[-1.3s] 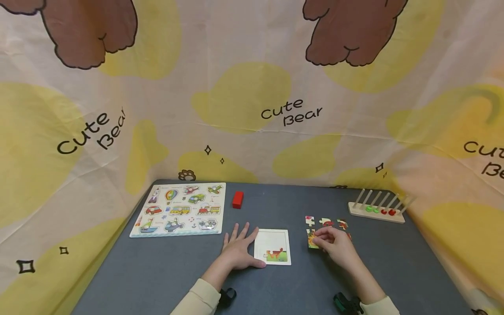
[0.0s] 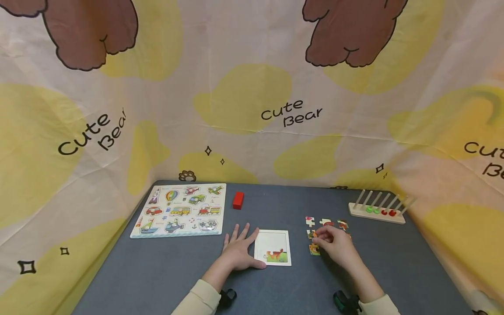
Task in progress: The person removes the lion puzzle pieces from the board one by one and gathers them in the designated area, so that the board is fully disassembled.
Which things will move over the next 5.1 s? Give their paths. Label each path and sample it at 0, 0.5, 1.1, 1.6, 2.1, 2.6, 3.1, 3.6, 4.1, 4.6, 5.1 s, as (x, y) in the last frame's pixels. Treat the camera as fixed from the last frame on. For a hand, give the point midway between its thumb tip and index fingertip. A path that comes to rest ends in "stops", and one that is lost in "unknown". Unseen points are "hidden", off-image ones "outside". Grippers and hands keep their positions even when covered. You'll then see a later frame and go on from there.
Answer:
orange and green lion puzzle piece: (272, 256) (272, 256) (272, 256) (272, 256) (272, 256) (272, 256) (270, 257) (270, 257) (272, 249) (283, 246) (290, 246)
right hand: (312, 238) (302, 236) (293, 238) (287, 240) (277, 245) (268, 251) (267, 257) (267, 256) (270, 247) (281, 242) (288, 242)

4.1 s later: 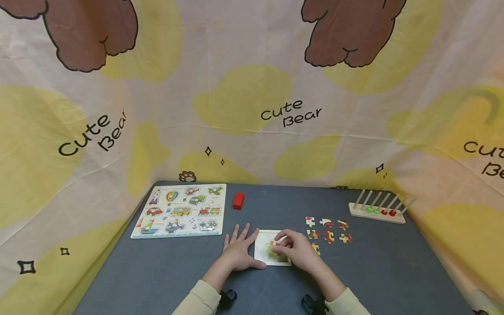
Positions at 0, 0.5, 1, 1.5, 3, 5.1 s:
orange and green lion puzzle piece: (272, 249) (282, 246) (290, 246) (299, 242) (331, 249) hidden
right hand: (270, 246) (281, 242) (288, 242) (299, 241) (332, 245) (303, 238)

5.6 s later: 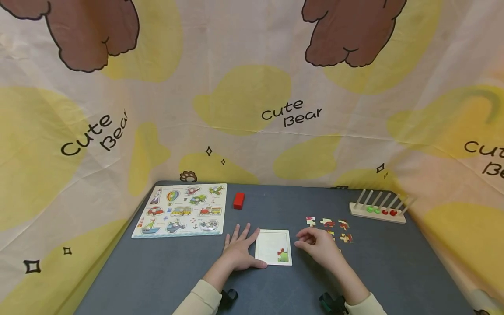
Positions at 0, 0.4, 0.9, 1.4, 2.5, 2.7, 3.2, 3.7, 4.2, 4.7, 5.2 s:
green and red corner puzzle piece: (283, 255) (283, 255) (282, 256) (283, 255) (299, 246) (302, 245) (314, 245) (326, 244) (341, 247) (352, 252) hidden
right hand: (294, 241) (286, 245) (279, 252) (278, 255) (296, 240) (299, 239) (310, 238) (323, 236) (339, 242) (349, 247) unknown

